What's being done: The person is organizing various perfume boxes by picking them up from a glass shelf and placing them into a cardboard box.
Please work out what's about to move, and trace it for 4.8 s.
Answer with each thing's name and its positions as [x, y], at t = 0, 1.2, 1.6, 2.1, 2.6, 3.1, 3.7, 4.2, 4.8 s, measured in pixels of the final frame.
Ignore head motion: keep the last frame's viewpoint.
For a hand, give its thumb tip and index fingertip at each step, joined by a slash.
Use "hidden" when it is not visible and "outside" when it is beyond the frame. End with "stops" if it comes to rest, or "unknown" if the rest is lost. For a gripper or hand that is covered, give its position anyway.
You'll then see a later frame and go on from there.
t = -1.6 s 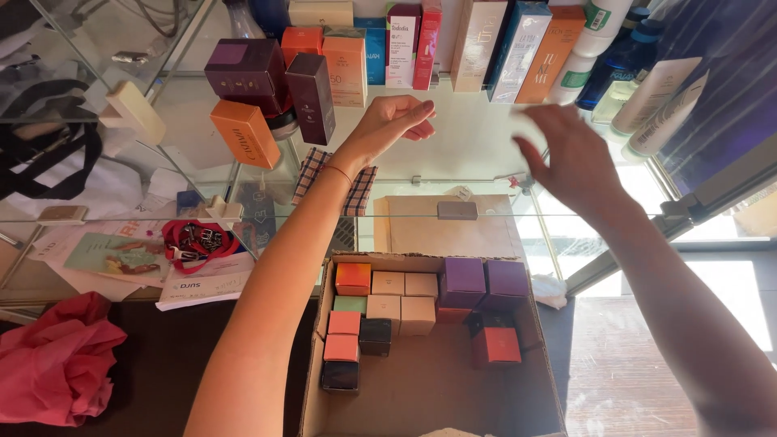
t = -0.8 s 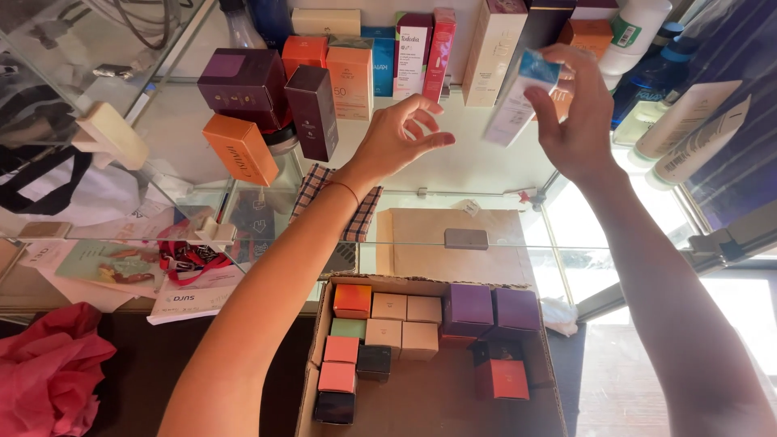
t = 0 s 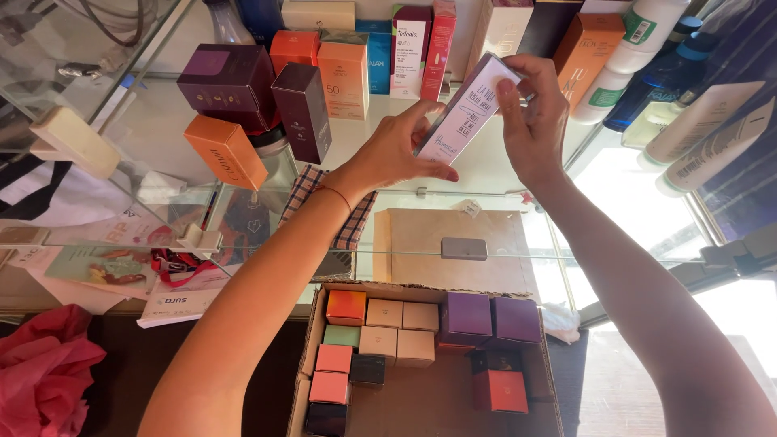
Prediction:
blue and white perfume box: [469, 110] [465, 106] [468, 114] [467, 126] [466, 126] [466, 127] [476, 135] [493, 370] [475, 361]
left hand: [459, 179]/[447, 108] [443, 123]/[460, 108] [436, 115]/[463, 115] [455, 144]/[457, 127] [456, 146]/[457, 133] [455, 145]/[457, 133] [434, 108]/[456, 133] [430, 101]/[447, 140] [427, 99]/[444, 142]
right hand: [504, 82]/[504, 69] [521, 84]/[507, 59] [524, 87]/[517, 67] [516, 88]/[508, 72] [536, 86]/[509, 73] [533, 88]/[508, 74] [499, 101]/[517, 74] [490, 375]/[484, 322] [477, 374]/[482, 372]

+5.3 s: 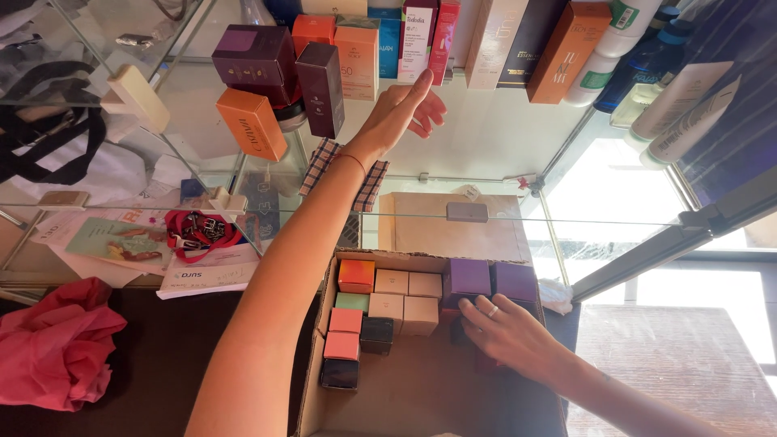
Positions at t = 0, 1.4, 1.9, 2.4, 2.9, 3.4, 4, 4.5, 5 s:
blue and white perfume box: [464, 328] [474, 314] stops
cream perfume box with pink patterned top: [494, 41] [499, 47] [483, 70] [479, 79] [478, 79] [471, 71] [476, 56] [478, 74] [478, 75]
left hand: [429, 71]/[443, 117] [440, 79]/[441, 116] [456, 127]/[442, 64] [456, 136]/[447, 93] [459, 149]/[445, 84] [446, 133]/[441, 83] [423, 60]/[448, 68] [431, 69]/[451, 83] [452, 116]/[459, 92]
right hand: [491, 328]/[472, 320] [496, 63]/[525, 15] [510, 48]/[523, 27] [513, 51]/[514, 35] [512, 54]/[515, 36] [518, 53]/[520, 35] [532, 51]/[534, 17] [527, 47]/[533, 25] [525, 48]/[529, 27]

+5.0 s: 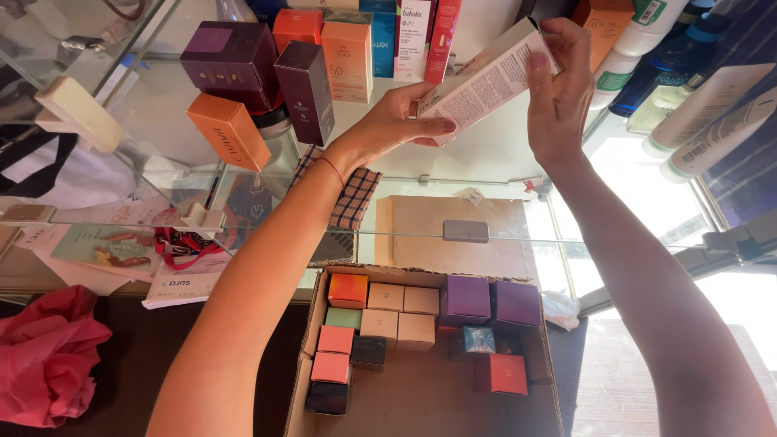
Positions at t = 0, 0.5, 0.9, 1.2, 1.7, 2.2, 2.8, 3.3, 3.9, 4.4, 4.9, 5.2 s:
cream perfume box with pink patterned top: [484, 83] [551, 129] [453, 385] [423, 377] [406, 357] stops
tall orange Ilumina perfume box: [606, 24] [606, 24] [606, 24] [606, 24] [606, 24] [606, 24] [575, 80] [480, 84] [467, 94] [465, 90] [471, 76] [467, 91]
left hand: [454, 128]/[463, 98] [445, 123]/[456, 88] [451, 103]/[456, 100] [450, 103]/[456, 101] [449, 104]/[454, 106] [443, 94]/[451, 111] [444, 95]/[450, 111] [463, 150]/[445, 69] [457, 153]/[451, 77] [454, 144]/[436, 92] [442, 88]/[466, 95] [439, 80]/[461, 107]
right hand: [539, 54]/[544, 28] [581, 125]/[626, 68] [440, 415]/[433, 347] [412, 406]/[407, 354] [388, 393]/[389, 330] [556, 87]/[581, 42] [558, 92]/[603, 36] [495, 39]/[502, 28] [495, 53]/[491, 51] [524, 44]/[503, 38] [537, 60]/[516, 13] [525, 55]/[501, 34]

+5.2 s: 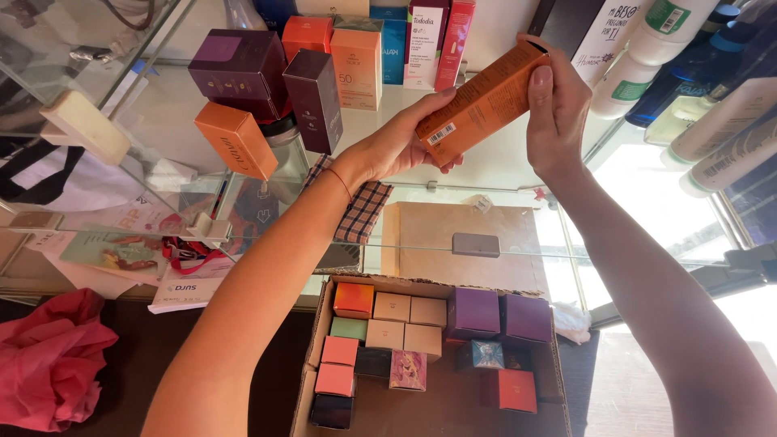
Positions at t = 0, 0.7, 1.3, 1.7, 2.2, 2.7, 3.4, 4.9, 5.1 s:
tall orange Ilumina perfume box: [482, 104] [483, 108] [514, 112] [474, 398] [445, 371] stops
slim coral-red perfume box: [454, 44] [454, 44] hidden hidden hidden hidden [458, 49] [491, 105] [491, 107]
left hand: [452, 91]/[474, 119] [452, 91]/[473, 116] [426, 76]/[466, 135] [435, 88]/[458, 147] [436, 88]/[456, 146] [471, 125]/[447, 149] [464, 133]/[444, 149] [472, 163]/[468, 101] [472, 165]/[467, 101]
right hand: [544, 69]/[517, 45] [558, 72]/[520, 45] [546, 104]/[556, 63] [467, 424]/[465, 364] [433, 389]/[446, 363] [471, 271]/[480, 269] [452, 39]/[472, 1] [545, 68]/[534, 63] [548, 68]/[533, 66]

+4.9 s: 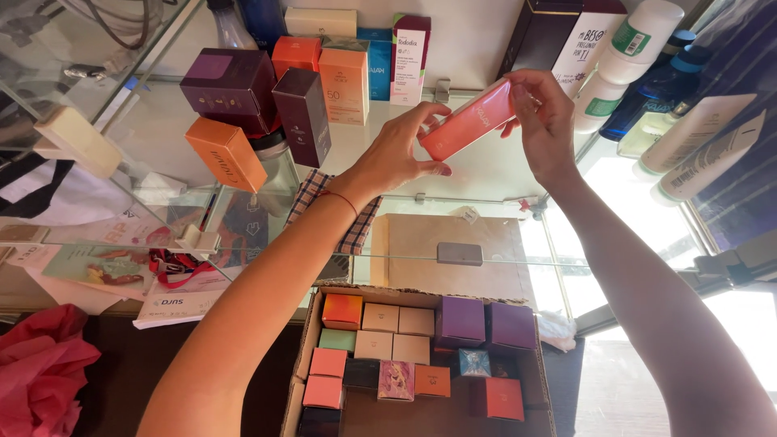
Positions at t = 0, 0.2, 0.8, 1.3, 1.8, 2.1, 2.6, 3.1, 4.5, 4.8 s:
slim coral-red perfume box: [470, 120] [470, 122] [468, 123] [465, 123] [465, 123] [465, 119] [463, 101] [462, 111] stops
left hand: [454, 175]/[449, 117] [453, 177]/[447, 117] [440, 173]/[444, 118] [444, 164]/[444, 125] [443, 164]/[444, 126] [447, 159]/[448, 119] [427, 110]/[444, 108] [429, 107]/[427, 140] [444, 123]/[439, 142] [445, 124]/[437, 143]

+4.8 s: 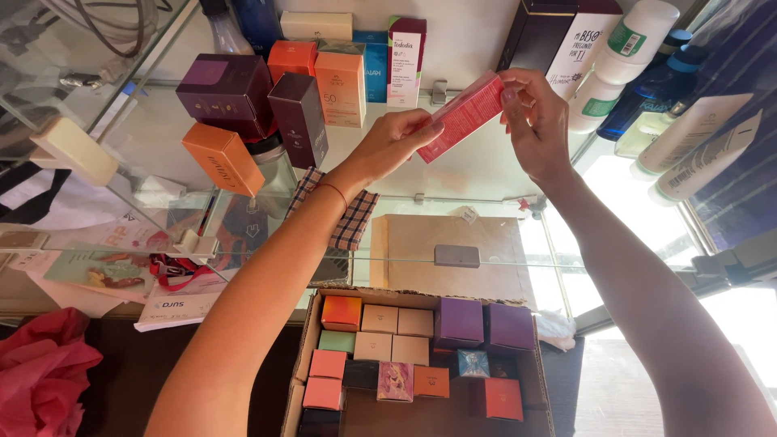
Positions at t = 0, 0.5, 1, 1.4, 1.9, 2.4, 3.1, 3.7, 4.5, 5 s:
slim coral-red perfume box: [460, 118] [476, 123] [486, 398] [461, 395] stops
dark purple Essencial box with gold lettering: [538, 35] [538, 35] [538, 35] [538, 35] [538, 35] [538, 35] [523, 79] [462, 115] stops
left hand: [442, 125]/[435, 144] [422, 105]/[444, 127] [422, 105]/[443, 132] [423, 104]/[443, 133] [426, 107]/[443, 136] [425, 106]/[441, 136] [422, 103]/[437, 135] [421, 110]/[430, 110] [442, 130]/[422, 149] [439, 125]/[433, 142]
right hand: [508, 90]/[498, 80] [496, 109]/[516, 72] [484, 413]/[467, 372] [462, 408]/[459, 392] [485, 402]/[454, 384] [514, 234]/[521, 212] [529, 79]/[553, 15] [485, 74]/[499, 51] [529, 82]/[498, 65] [531, 84]/[498, 64]

